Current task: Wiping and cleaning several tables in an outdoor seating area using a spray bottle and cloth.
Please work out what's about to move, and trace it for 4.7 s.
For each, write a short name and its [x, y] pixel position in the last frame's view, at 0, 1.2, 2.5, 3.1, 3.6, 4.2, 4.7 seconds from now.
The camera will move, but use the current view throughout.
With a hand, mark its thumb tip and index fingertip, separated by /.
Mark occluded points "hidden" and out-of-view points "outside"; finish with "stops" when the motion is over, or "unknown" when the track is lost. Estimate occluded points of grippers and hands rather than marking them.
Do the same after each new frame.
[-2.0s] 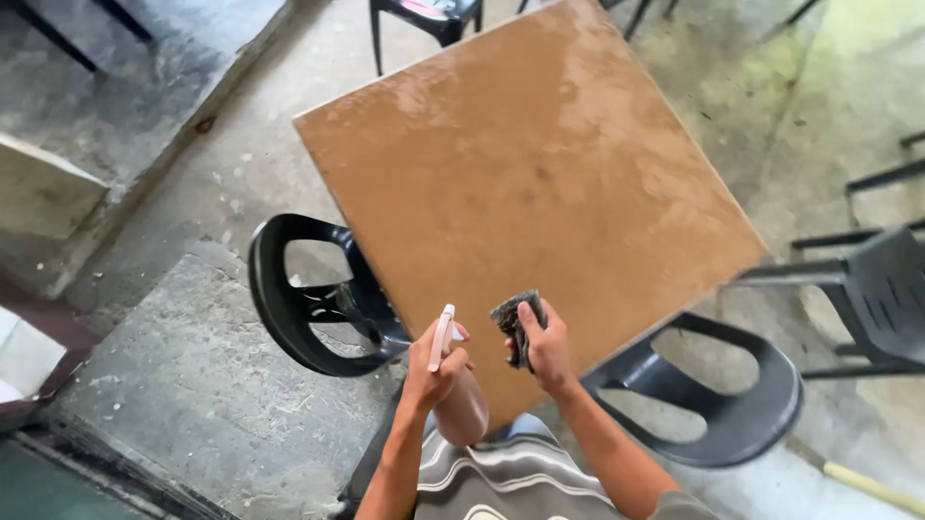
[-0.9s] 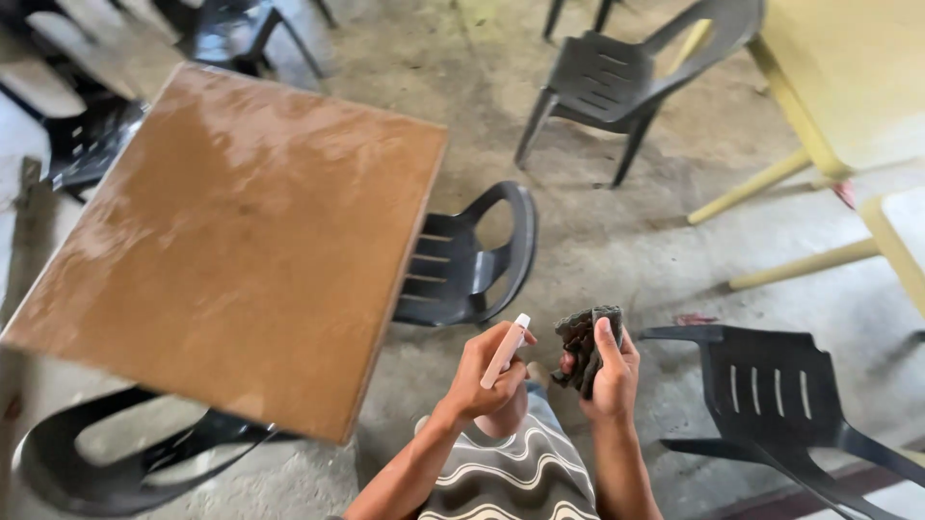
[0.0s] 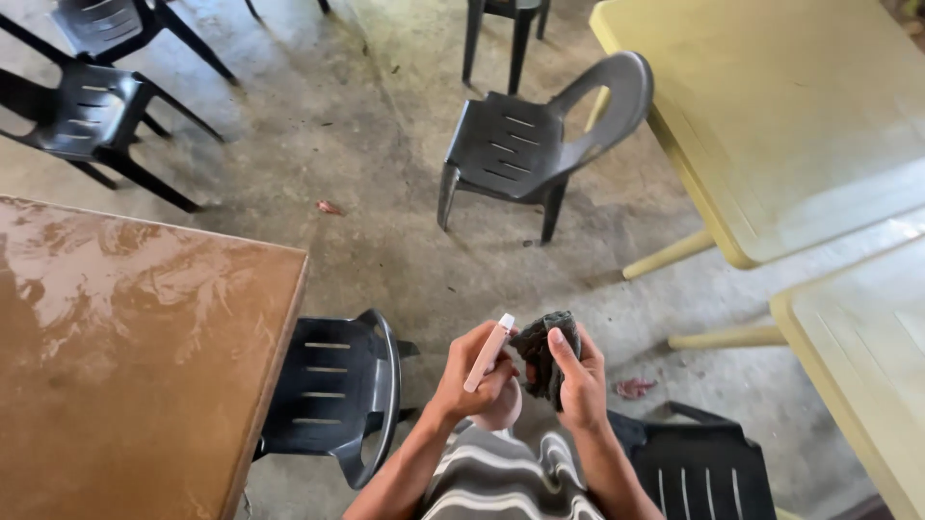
pink spray bottle: [493, 381] [303, 123] outside outside outside outside outside
dark gray cloth: [543, 351] [304, 90] outside outside outside outside outside
left hand: [505, 364]/[515, 338] [296, 109]/[288, 99] outside outside outside outside outside
right hand: [557, 332]/[542, 333] [295, 75]/[292, 83] outside outside outside outside outside

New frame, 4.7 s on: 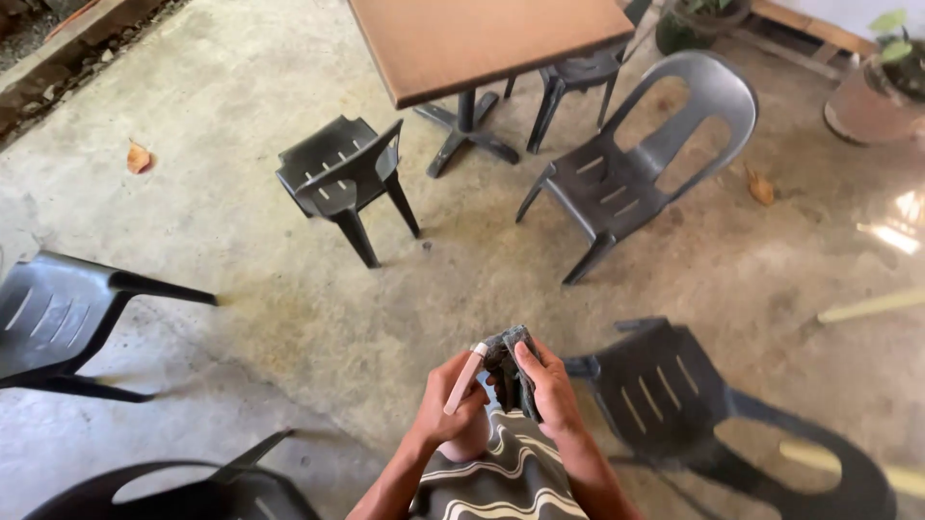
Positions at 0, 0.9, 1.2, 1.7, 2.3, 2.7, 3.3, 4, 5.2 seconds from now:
pink spray bottle: [465, 407] [449, 125] [441, 102] [447, 92] [390, 66] [417, 54] [496, 43] [463, 29] outside
dark gray cloth: [507, 364] [463, 93] [455, 58] [450, 42] [422, 51] [426, 52] [503, 13] [461, 40] [569, 18]
left hand: [477, 390]/[489, 370] [442, 108]/[439, 99] [434, 87]/[434, 89] [439, 84]/[436, 84] [387, 62]/[384, 59] [417, 49]/[418, 46] [492, 39]/[492, 41] [461, 26]/[461, 25] outside
right hand: [522, 344]/[501, 346] [466, 81]/[458, 88] [458, 48]/[450, 55] [444, 43]/[450, 42] [418, 64]/[412, 47] [423, 64]/[415, 49] [488, 24]/[494, 5] [457, 51]/[445, 41] [559, 26]/[559, 14]

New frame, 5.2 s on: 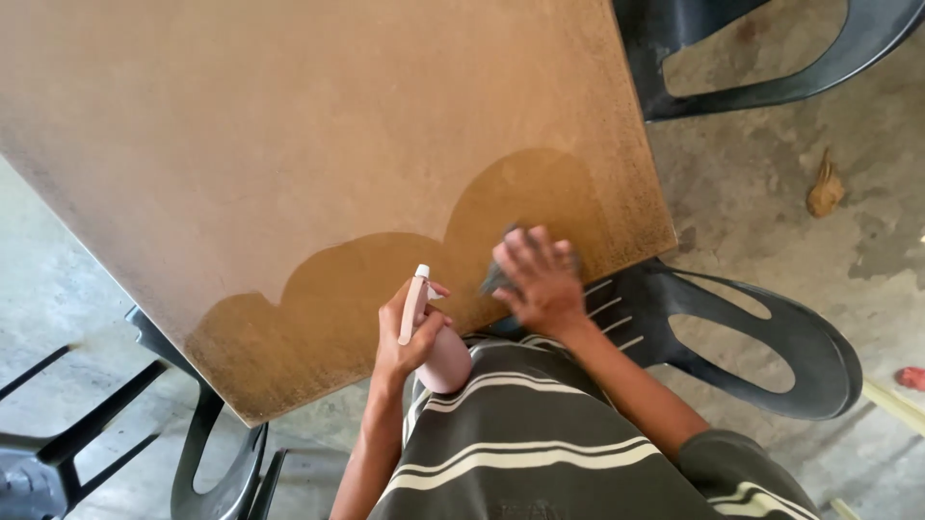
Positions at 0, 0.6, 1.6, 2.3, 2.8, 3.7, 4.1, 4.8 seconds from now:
pink spray bottle: [434, 338] [453, 379] [607, 246] [509, 274] [490, 292] [460, 363] [402, 346] [284, 370]
dark gray cloth: [520, 261] [532, 260] [621, 99] [552, 88] [473, 133] [399, 236] [389, 194] [309, 193]
left hand: [436, 314]/[441, 292] [470, 352]/[473, 332] [600, 207]/[594, 201] [494, 249]/[485, 221] [467, 259]/[464, 253] [432, 344]/[417, 322] [372, 317]/[373, 304] [267, 344]/[268, 322]
right hand: [498, 292]/[502, 248] [508, 278]/[522, 240] [616, 120]/[627, 78] [533, 123]/[539, 61] [469, 150]/[455, 114] [407, 264]/[379, 257] [378, 205]/[366, 177] [307, 221]/[285, 179]

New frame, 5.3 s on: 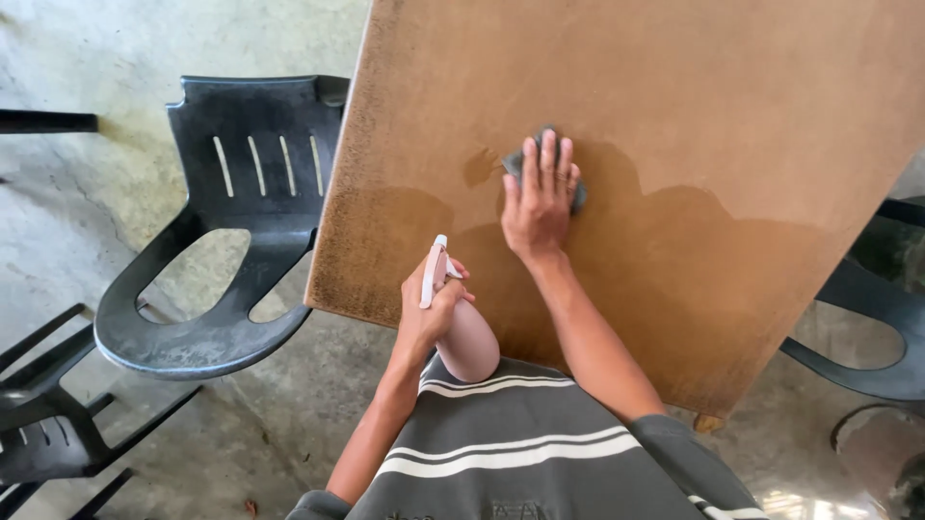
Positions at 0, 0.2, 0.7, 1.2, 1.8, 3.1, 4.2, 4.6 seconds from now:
pink spray bottle: [458, 321] [438, 327] [324, 287] [254, 282] [94, 500] outside outside hidden
dark gray cloth: [541, 172] [436, 205] [450, 128] [338, 207] [156, 398] outside hidden hidden
left hand: [456, 284]/[460, 270] [436, 293]/[441, 276] [328, 252]/[342, 230] [265, 244]/[280, 231] [81, 470]/[75, 439] outside outside unknown
right hand: [508, 178]/[529, 142] [418, 221]/[420, 181] [421, 127]/[446, 89] [316, 227]/[312, 197] [158, 372]/[135, 354] outside unknown

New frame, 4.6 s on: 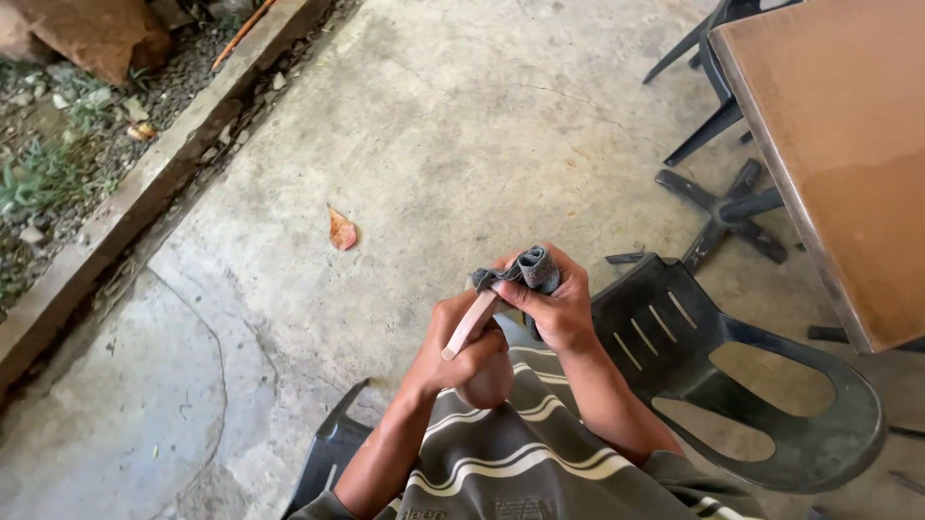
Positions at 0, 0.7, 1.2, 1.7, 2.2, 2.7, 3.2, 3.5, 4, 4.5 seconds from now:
pink spray bottle: [480, 355] [510, 61] [619, 37] [711, 28] outside outside outside outside [752, 52] [814, 53]
dark gray cloth: [523, 274] [573, 41] [707, 32] [827, 2] outside [803, 0] [797, 40] [758, 23] [809, 131] [798, 121]
left hand: [497, 338]/[499, 313] [524, 49]/[545, 30] [646, 30]/[663, 25] [736, 16]/[744, 16] outside outside outside outside [771, 65]/[765, 67] [821, 60]/[829, 68]
right hand: [501, 284]/[509, 269] [562, 39]/[570, 37] [712, 24]/[714, 31] outside/[830, 1] outside outside [785, 29]/[814, 39] [743, 13]/[766, 6] [803, 124]/[823, 136] [781, 113]/[806, 103]

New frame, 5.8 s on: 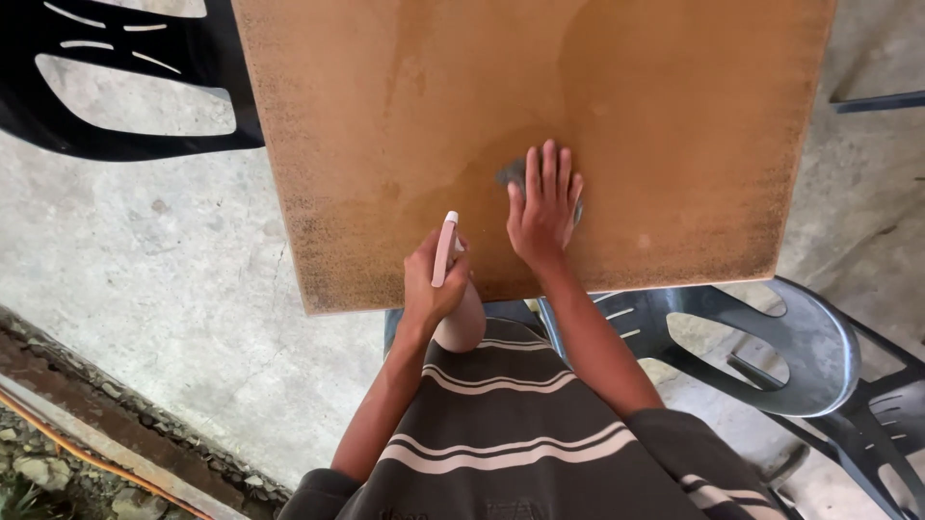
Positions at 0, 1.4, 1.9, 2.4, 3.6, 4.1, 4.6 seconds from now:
pink spray bottle: [454, 292] [304, 237] [293, 249] [150, 191] outside outside outside
dark gray cloth: [533, 186] [416, 146] [411, 146] [284, 162] outside outside outside
left hand: [461, 253]/[463, 243] [308, 191]/[314, 183] [295, 206]/[305, 196] [187, 161]/[199, 156] outside outside outside
right hand: [503, 191]/[521, 152] [393, 159]/[400, 116] [389, 144]/[406, 107] [248, 167]/[245, 135] outside outside outside

